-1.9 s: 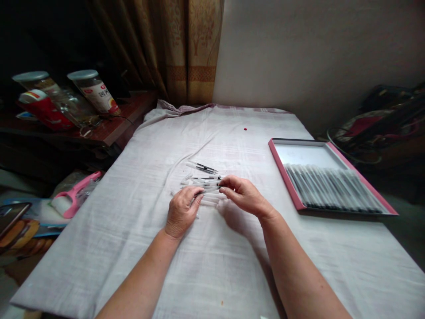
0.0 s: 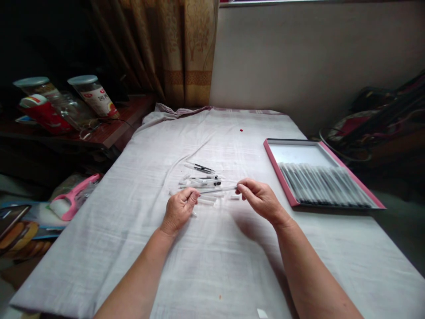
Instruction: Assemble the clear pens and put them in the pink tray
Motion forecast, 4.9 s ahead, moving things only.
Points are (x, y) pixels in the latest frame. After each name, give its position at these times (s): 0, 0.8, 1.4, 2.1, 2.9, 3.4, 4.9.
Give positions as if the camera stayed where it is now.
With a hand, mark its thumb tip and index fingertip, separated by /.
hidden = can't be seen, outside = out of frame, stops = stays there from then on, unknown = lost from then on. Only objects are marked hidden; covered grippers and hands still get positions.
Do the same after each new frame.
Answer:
clear pen with black end: (218, 190) (267, 188) (264, 192) (248, 198) (242, 200) (314, 168) hidden
clear pen cap: hidden (229, 185) (230, 184) (227, 193) (228, 196) (303, 159) hidden
left hand: (197, 192)/(199, 199) (235, 196)/(237, 186) (229, 186)/(229, 181) (229, 191)/(223, 190) (232, 192)/(227, 192) (233, 192)/(226, 186) (193, 192)/(196, 188)
right hand: (239, 186)/(237, 194) (278, 188)/(273, 192) (276, 191)/(271, 195) (260, 197)/(254, 200) (252, 204)/(243, 204) (327, 178)/(321, 177) (212, 174)/(209, 179)

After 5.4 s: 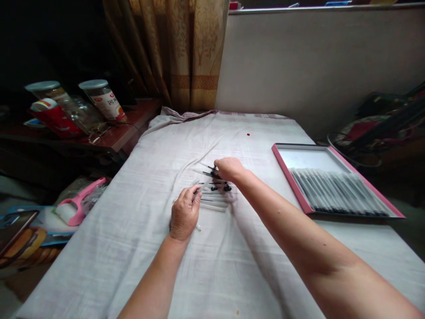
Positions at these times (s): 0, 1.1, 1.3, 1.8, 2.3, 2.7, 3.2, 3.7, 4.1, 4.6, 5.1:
black ink refill: (213, 167) (255, 176) (250, 179) (245, 174) hidden hidden hidden hidden hidden hidden hidden
small black pen end plug: hidden hidden hidden hidden hidden hidden hidden (232, 187) (247, 196) (244, 199) (245, 199)
left hand: (200, 193)/(201, 187) (214, 204)/(217, 197) (214, 203)/(218, 197) (212, 200)/(214, 195) (218, 202)/(216, 197) (210, 201)/(211, 199) (207, 201)/(209, 197) (209, 202)/(211, 198) (212, 205)/(214, 200) (214, 206)/(217, 202) (214, 207)/(217, 203)
right hand: (218, 171)/(216, 169) (239, 182)/(240, 183) (233, 187)/(231, 188) (233, 192)/(229, 178) (226, 196)/(221, 189) (242, 183)/(235, 179) (230, 189)/(229, 188) (232, 189)/(227, 188) (247, 197)/(245, 195) (247, 203)/(243, 199) (247, 202)/(243, 198)

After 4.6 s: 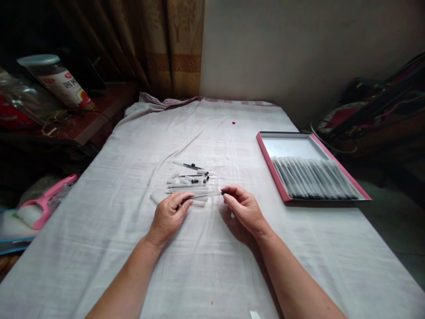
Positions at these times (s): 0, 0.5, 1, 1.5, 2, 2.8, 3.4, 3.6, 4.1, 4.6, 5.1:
clear pen barrel: (203, 196) (204, 195) (205, 197) (207, 198) (207, 198) (206, 199) (206, 200) (207, 200) (211, 200) (211, 195) (222, 188)
left hand: (191, 201)/(195, 197) (191, 202)/(195, 197) (192, 202)/(196, 198) (194, 202)/(198, 199) (194, 203)/(198, 199) (194, 203)/(198, 199) (194, 204)/(198, 199) (194, 204)/(198, 199) (196, 205)/(201, 200) (193, 200)/(196, 192) (199, 182)/(201, 176)
right hand: (225, 196)/(222, 191) (225, 195)/(222, 191) (225, 197)/(221, 195) (225, 198)/(223, 196) (226, 197)/(226, 202) (226, 200)/(224, 198) (226, 199)/(224, 200) (226, 197)/(228, 207) (229, 190)/(229, 209) (223, 199)/(218, 197) (228, 193)/(223, 189)

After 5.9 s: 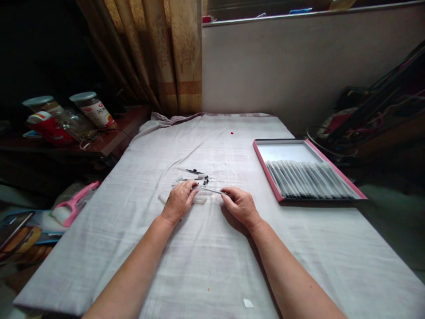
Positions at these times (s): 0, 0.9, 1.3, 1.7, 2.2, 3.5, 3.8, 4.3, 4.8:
clear pen barrel: (216, 191) (210, 204) (216, 193) (314, 171) (313, 178) hidden hidden hidden hidden
clear pen cap: (196, 186) (198, 201) (201, 190) (306, 162) hidden hidden hidden hidden hidden
left hand: (197, 189)/(199, 187) (204, 202)/(200, 200) (203, 194)/(200, 190) (191, 188)/(190, 201) (182, 186)/(189, 196) (135, 176)/(151, 180) (138, 176)/(154, 180) (186, 190)/(184, 181) (179, 186)/(182, 182)
right hand: (223, 195)/(219, 192) (215, 205)/(211, 207) (228, 194)/(222, 196) (317, 175)/(319, 174) (315, 178)/(314, 178) (195, 181)/(193, 182) (208, 194)/(208, 192) (207, 191)/(206, 191) (212, 179)/(212, 179)

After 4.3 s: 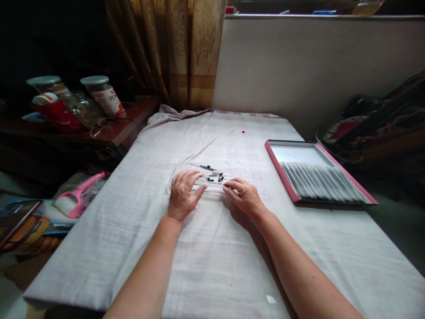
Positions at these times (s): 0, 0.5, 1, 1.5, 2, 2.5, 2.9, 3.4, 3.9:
clear pen barrel: (206, 184) (205, 183) (205, 183) (207, 181) (207, 182) (216, 184) (215, 185) (211, 175) (221, 184)
black ink refill: (212, 176) (213, 176) (224, 175) (241, 175) (237, 177) (221, 183) hidden hidden hidden
small black pen end plug: hidden hidden (222, 176) (222, 176) (222, 176) (222, 176) (222, 176) (222, 178) (244, 183)
left hand: (206, 186)/(203, 176) (196, 181)/(198, 177) (195, 180)/(198, 175) (199, 182)/(202, 178) (200, 183)/(203, 178) (212, 192)/(220, 184) (213, 192)/(217, 185) (204, 185)/(206, 182) (211, 191)/(215, 187)
right hand: (224, 188)/(221, 188) (226, 176)/(225, 176) (239, 176)/(239, 176) (259, 173)/(257, 174) (255, 174)/(253, 175) (235, 182)/(231, 180) (232, 182)/(227, 178) (224, 179)/(219, 177) (245, 184)/(243, 180)

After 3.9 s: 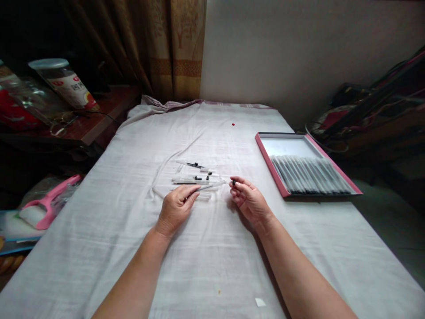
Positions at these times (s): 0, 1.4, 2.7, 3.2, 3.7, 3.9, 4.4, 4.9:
clear pen barrel: (207, 186) (211, 189) (211, 190) (212, 191) (211, 190) (211, 190) (211, 191) (214, 194)
small black pen end plug: (233, 183) (229, 187) (228, 189) (228, 191) (228, 189) (228, 190) (227, 190) (232, 195)
left hand: (197, 193)/(202, 188) (199, 195)/(204, 191) (200, 196)/(204, 192) (201, 196)/(205, 192) (200, 196)/(204, 192) (200, 196)/(204, 192) (200, 197)/(204, 193) (203, 199)/(208, 195)
right hand: (234, 184)/(232, 179) (230, 188)/(226, 186) (229, 191)/(226, 189) (229, 191)/(228, 197) (229, 191)/(226, 189) (229, 192)/(228, 194) (229, 192)/(227, 190) (224, 197)/(220, 186)

